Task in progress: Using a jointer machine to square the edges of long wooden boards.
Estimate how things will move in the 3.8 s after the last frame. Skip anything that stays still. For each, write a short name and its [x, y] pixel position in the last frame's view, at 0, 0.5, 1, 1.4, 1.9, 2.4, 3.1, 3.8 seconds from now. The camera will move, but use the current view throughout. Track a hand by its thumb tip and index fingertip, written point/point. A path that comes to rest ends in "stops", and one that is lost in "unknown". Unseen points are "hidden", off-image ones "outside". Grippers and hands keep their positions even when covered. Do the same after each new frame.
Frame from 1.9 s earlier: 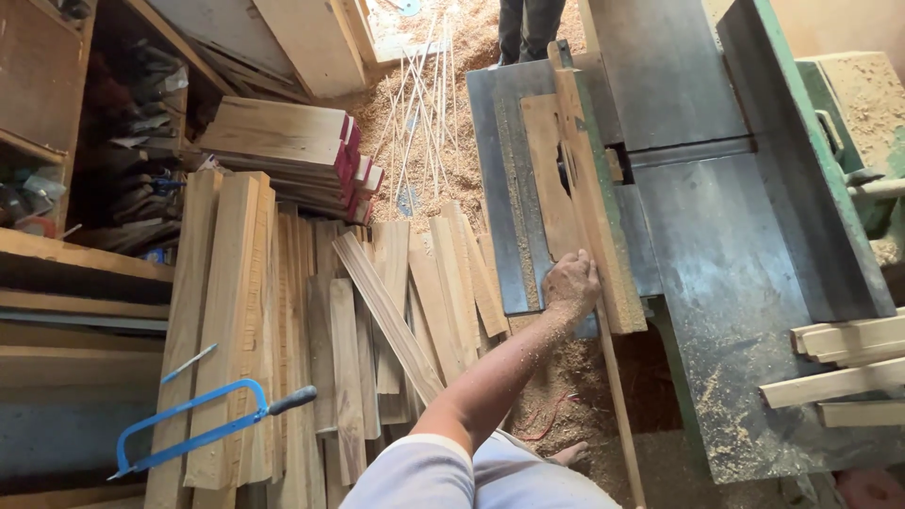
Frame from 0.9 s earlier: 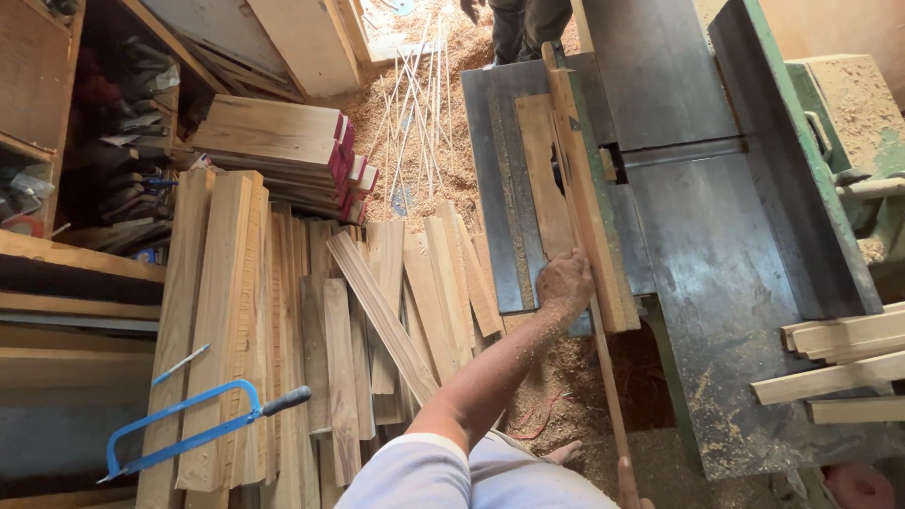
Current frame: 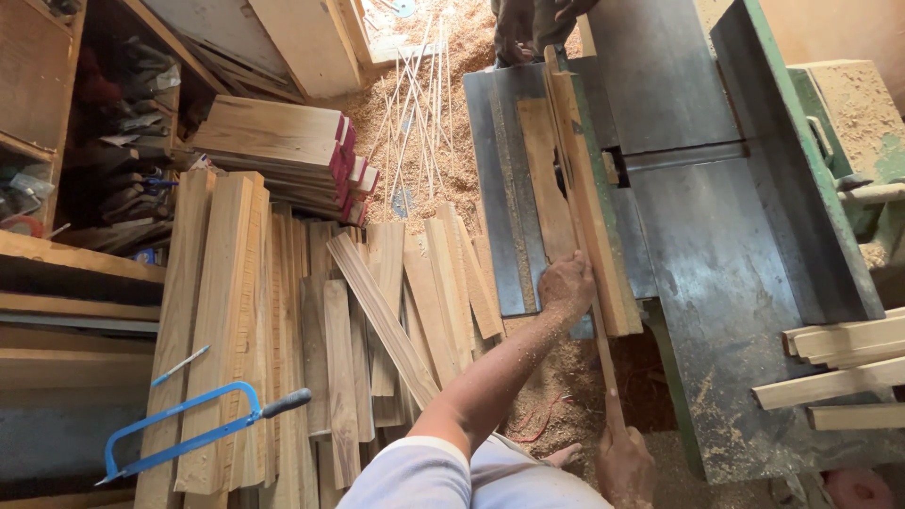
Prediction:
thin long wooden strip: [583, 252] [574, 226] [569, 210] [571, 200] hidden hidden [576, 102] [576, 102]
left hand: [587, 259]/[582, 269] [588, 262]/[580, 258] [585, 258]/[579, 257] [586, 256]/[581, 252] [517, 252]/[516, 254] [545, 246]/[545, 246] [583, 358]/[587, 357] [511, 262]/[514, 284]
right hand: [607, 431]/[619, 391] [601, 387]/[610, 353] [592, 363]/[604, 331] [628, 435]/[652, 410] [712, 440]/[722, 426] [788, 442]/[791, 430] [719, 465]/[716, 456] [590, 424]/[586, 413]

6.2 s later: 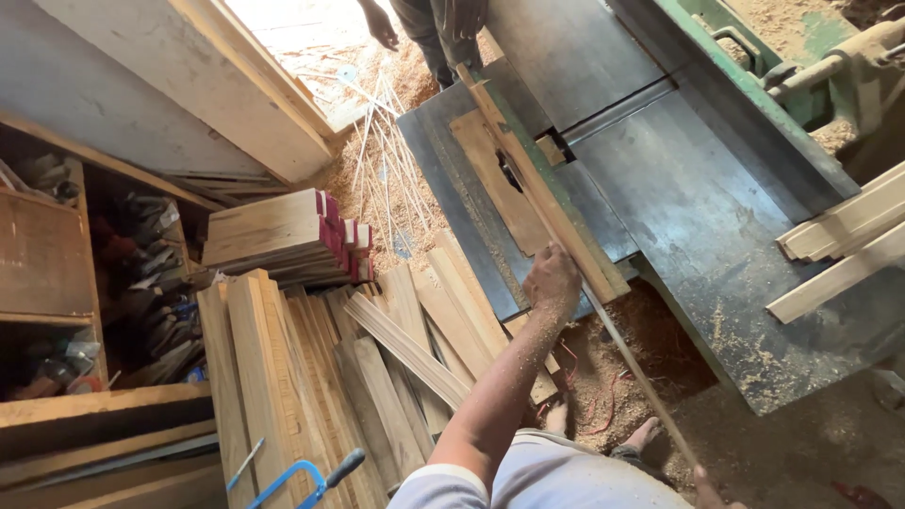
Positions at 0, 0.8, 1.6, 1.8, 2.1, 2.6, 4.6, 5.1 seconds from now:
thin long wooden strip: [611, 328] [586, 271] [542, 227] [565, 237] [558, 238] [565, 226] [464, 91] hidden
long flat wooden board: [841, 277] [841, 277] [841, 277] [841, 277] [841, 277] [841, 277] [628, 363] [605, 324]
left hand: [560, 251]/[553, 245] [565, 232]/[555, 226] [566, 255]/[557, 253] [574, 248]/[569, 250] [565, 242]/[562, 240] [577, 247]/[568, 240] [585, 291]/[560, 271] [561, 250]/[537, 236]

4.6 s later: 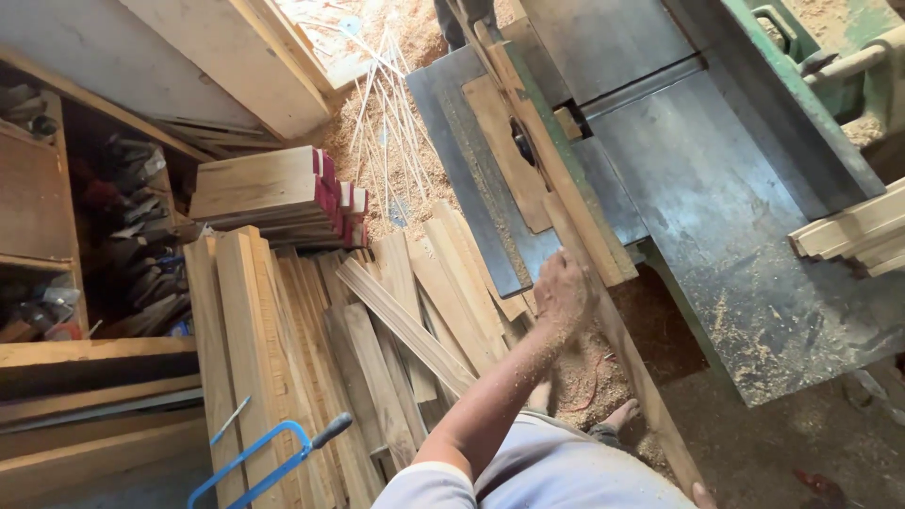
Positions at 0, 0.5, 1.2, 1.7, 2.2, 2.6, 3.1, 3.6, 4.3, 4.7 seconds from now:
long flat wooden board: [622, 346] [599, 306] [607, 283] [591, 250] [574, 226] [553, 200] [539, 193] [526, 186] [521, 172] [499, 149]
left hand: [585, 271]/[562, 249] [565, 228]/[541, 211] [566, 217]/[548, 206] [567, 216]/[550, 206] [564, 216]/[550, 208] [563, 215]/[549, 209] [562, 220]/[550, 210] [557, 209]/[544, 199] [577, 258]/[558, 244] [558, 227]/[553, 220]

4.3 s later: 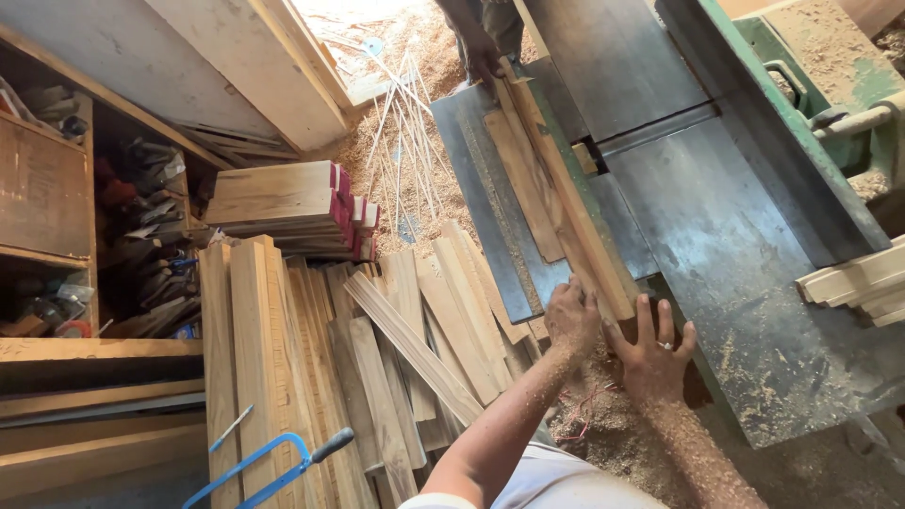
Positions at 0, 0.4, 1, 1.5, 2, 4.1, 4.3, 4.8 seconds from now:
long flat wooden board: [559, 212] [538, 190] [528, 153] [488, 129] [488, 129] [647, 368] [631, 345] [618, 324]
left hand: [592, 292]/[574, 276] [575, 260]/[569, 252] [560, 234]/[561, 227] [517, 243]/[517, 235] [472, 301]/[472, 288] [590, 288]/[582, 277] [587, 276]/[582, 274] [581, 261]/[570, 255]
right hand: [622, 341]/[608, 317] [617, 347]/[615, 327] [701, 462]/[698, 443] [690, 455]/[692, 441] [680, 457]/[677, 446] unknown

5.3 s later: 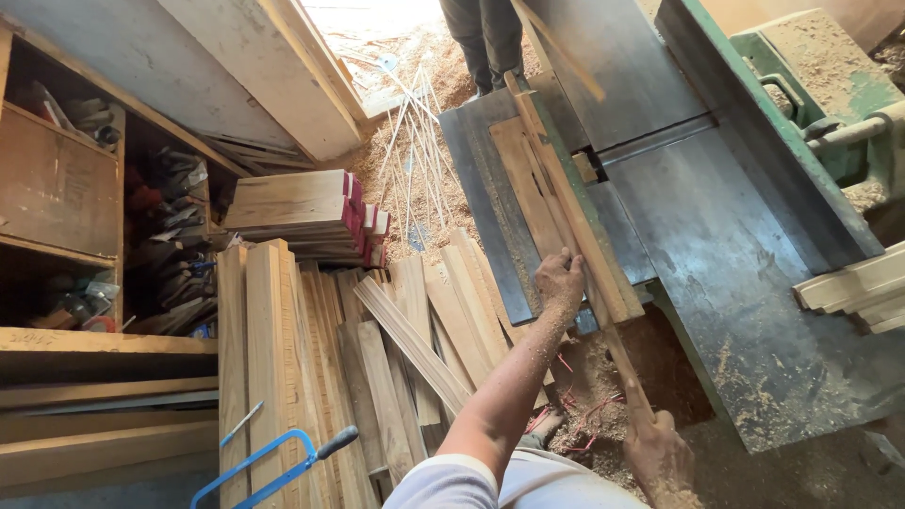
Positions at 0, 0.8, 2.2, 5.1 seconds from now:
long flat wooden board: [588, 283] [573, 250] [553, 224] hidden
narrow wooden slat: [559, 49] [559, 49] [559, 49] [630, 357]
left hand: [580, 257]/[569, 256] [579, 259]/[569, 258] [581, 264]/[571, 262] [594, 278]/[589, 271]
right hand: [632, 421]/[638, 378] [605, 357]/[605, 319] [614, 357]/[606, 321] unknown

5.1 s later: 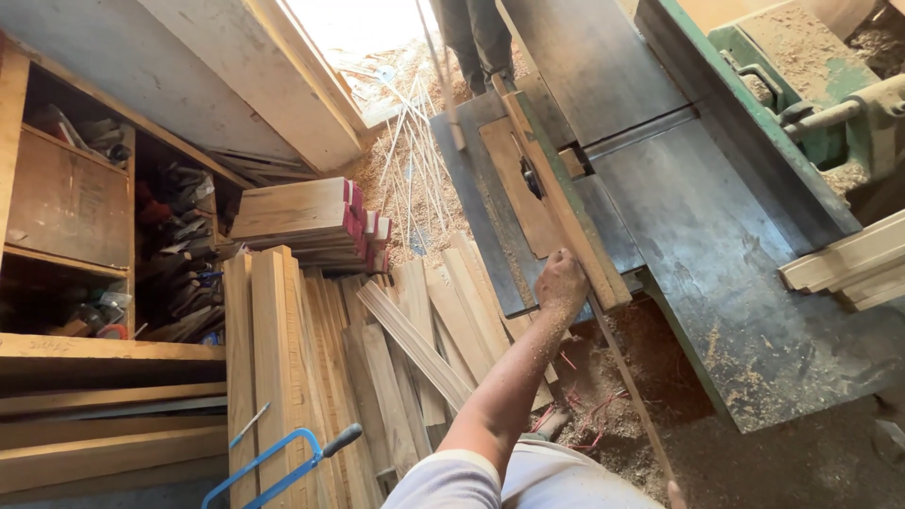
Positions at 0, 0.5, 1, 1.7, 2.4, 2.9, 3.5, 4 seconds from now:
narrow wooden slat: [611, 339] [600, 318] [584, 288] [572, 260] [559, 235] [561, 244] [551, 229] [548, 222]
left hand: [573, 263]/[568, 258] [571, 256]/[565, 255] [569, 255]/[564, 249] [567, 251]/[561, 249] [564, 250]/[562, 249] [559, 243]/[559, 249] [559, 242]/[556, 240] [557, 242]/[556, 241]

